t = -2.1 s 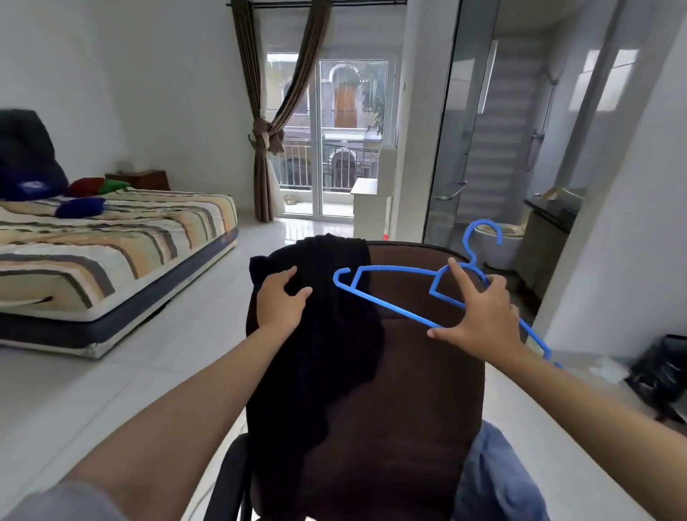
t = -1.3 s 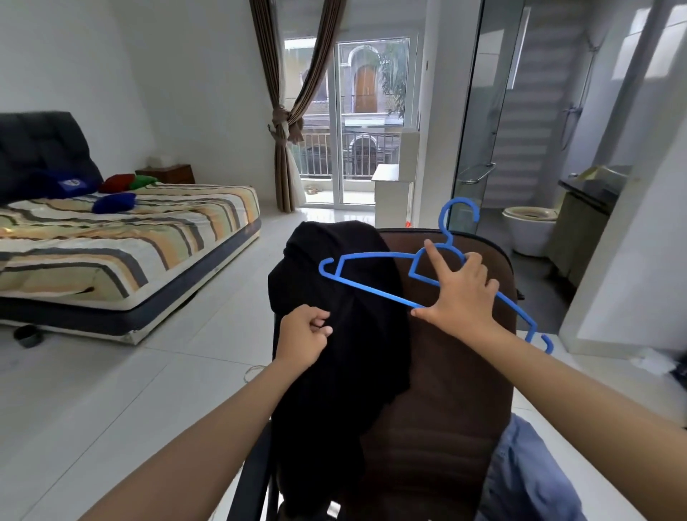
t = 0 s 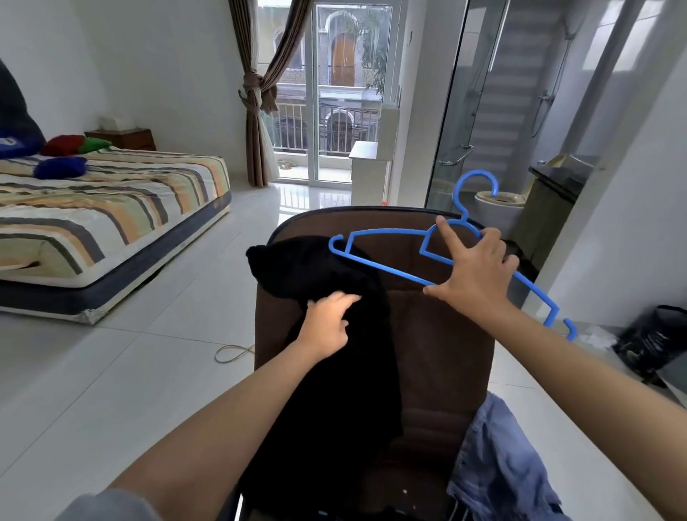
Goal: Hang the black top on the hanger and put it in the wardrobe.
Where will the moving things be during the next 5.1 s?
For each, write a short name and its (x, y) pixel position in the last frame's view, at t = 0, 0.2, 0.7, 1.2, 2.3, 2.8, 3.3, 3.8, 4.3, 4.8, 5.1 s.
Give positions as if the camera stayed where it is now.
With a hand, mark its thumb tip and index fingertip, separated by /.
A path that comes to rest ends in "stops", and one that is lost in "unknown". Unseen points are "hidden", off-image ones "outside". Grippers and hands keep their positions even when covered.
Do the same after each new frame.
black long-sleeved top: (331, 376) (325, 381) (319, 381) (317, 397) (347, 425) (368, 409) (437, 350) (432, 381) (388, 389) (381, 410) (375, 421)
blue plastic hanger: (451, 249) (449, 253) (445, 258) (445, 268) (591, 274) (638, 270) outside outside outside (645, 239) (627, 223)
left hand: (343, 322)/(359, 295) (336, 314)/(345, 295) (291, 276)/(259, 235) (297, 247)/(278, 254) (344, 216)/(383, 176) (408, 143)/(376, 145) outside (455, 51)/(490, 89) (442, 104)/(468, 98) (427, 134)/(445, 134) (457, 128)/(474, 124)
right hand: (422, 287)/(446, 214) (421, 290)/(446, 219) (418, 295)/(444, 225) (413, 305)/(443, 232) (512, 320)/(609, 224) (543, 318)/(661, 217) (643, 240)/outside (633, 262)/outside (574, 297)/outside (541, 297)/(664, 180) (520, 282)/(645, 152)

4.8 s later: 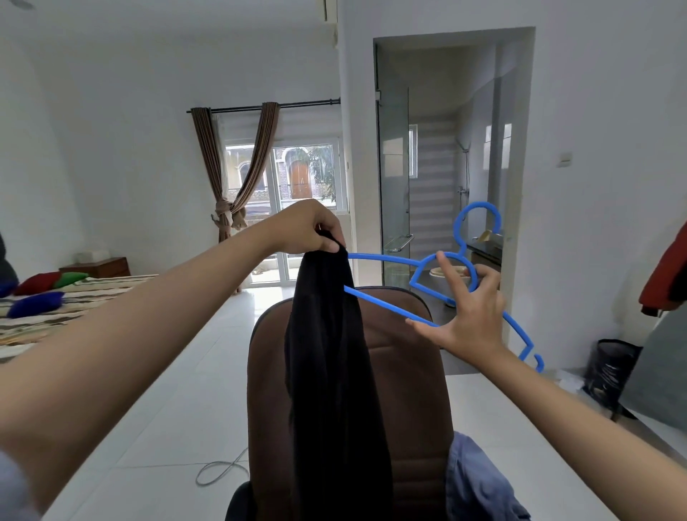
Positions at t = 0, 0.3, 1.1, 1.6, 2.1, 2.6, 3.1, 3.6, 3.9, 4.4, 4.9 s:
black long-sleeved top: (336, 397) (332, 402) (303, 407) (286, 425) (280, 420) (315, 420) (334, 434) (381, 447) (393, 493) outside hidden
blue plastic hanger: (442, 279) (426, 273) (375, 254) (346, 247) (295, 245) (293, 250) (332, 271) (386, 272) (421, 271) outside hidden
left hand: (334, 247)/(343, 246) (344, 244)/(353, 241) (331, 240)/(340, 234) (305, 236)/(310, 228) (247, 243)/(255, 235) (239, 250)/(250, 244) (277, 259)/(288, 259) (278, 286)/(287, 284) (304, 267)/(310, 264) (447, 339)/(456, 350) unknown
right hand: (409, 317)/(442, 253) (392, 309)/(424, 244) (346, 303)/(359, 249) (325, 389)/(315, 357) (374, 364)/(377, 352) (423, 302)/(428, 266) (423, 291)/(423, 282) (444, 265)/(445, 262) (498, 267)/(497, 267) unknown

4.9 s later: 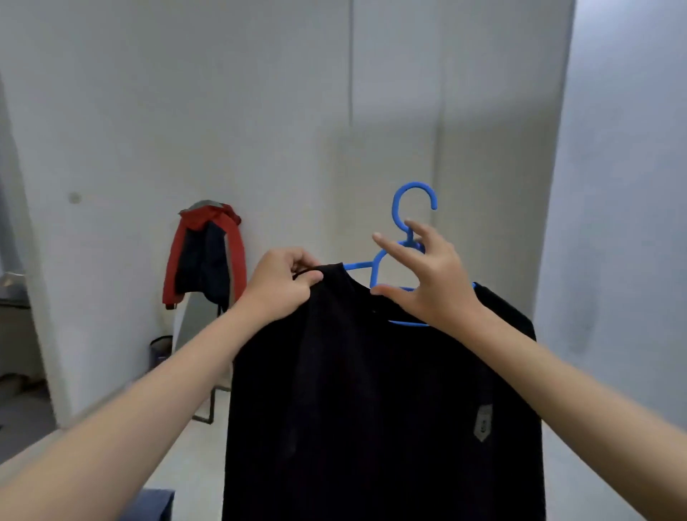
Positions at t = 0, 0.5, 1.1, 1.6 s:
black long-sleeved top: (384, 408) (673, 412) outside outside
blue plastic hanger: (404, 279) outside outside outside
left hand: (318, 276)/(321, 276) (548, 278)/(570, 270) outside outside
right hand: (371, 295)/(373, 242) (639, 287)/(638, 243) outside outside

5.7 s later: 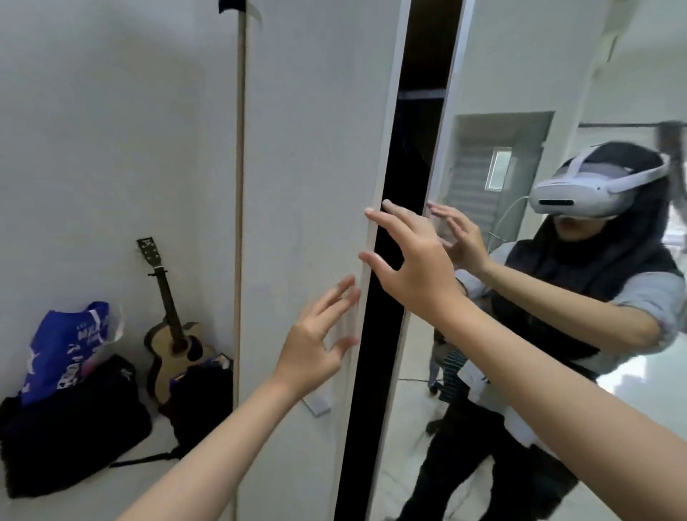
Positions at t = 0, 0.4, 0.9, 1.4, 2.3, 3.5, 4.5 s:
white wardrobe door: (306, 252) (324, 245) (308, 232) (337, 243) hidden hidden hidden
mirrored wardrobe door: (547, 274) (578, 277) (585, 280) (552, 290) (552, 290) hidden hidden
left hand: (358, 338)/(359, 288) (395, 328)/(400, 278) (390, 327)/(403, 282) (485, 422)/(495, 368) outside unknown
right hand: (363, 252)/(370, 211) (411, 251)/(417, 206) (412, 244)/(414, 203) (519, 345)/(520, 305) outside unknown

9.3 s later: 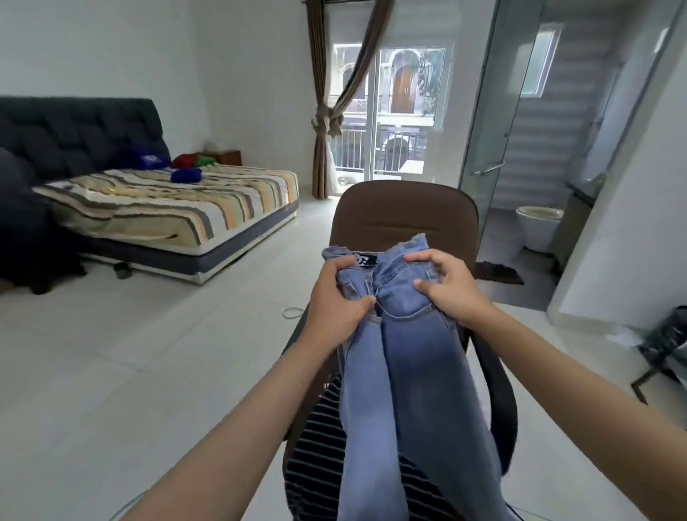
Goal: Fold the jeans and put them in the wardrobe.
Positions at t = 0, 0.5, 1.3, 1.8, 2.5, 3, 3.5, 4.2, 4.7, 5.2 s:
blue jeans: (406, 371) (312, 345) (320, 290) (351, 284) (341, 257) (361, 277) (400, 248) (368, 295) (347, 316) (385, 331)
left hand: (377, 300)/(360, 261) (357, 235)/(353, 189) (343, 140)/(325, 128) (277, 211)/(278, 178) (376, 82)/(390, 19) (278, 74)/(283, 41) (295, 158)/(313, 167) (292, 232)/(273, 204) (274, 199)/(272, 167) (296, 237)/(297, 200)
right hand: (418, 286)/(404, 260) (361, 204)/(353, 182) (369, 170)/(363, 156) (385, 113)/(372, 67) (412, 276)/(480, 204) (407, 229)/(405, 187) (452, 155)/(455, 117) (414, 195)/(416, 167) (429, 211)/(441, 184) (432, 206)/(458, 165)

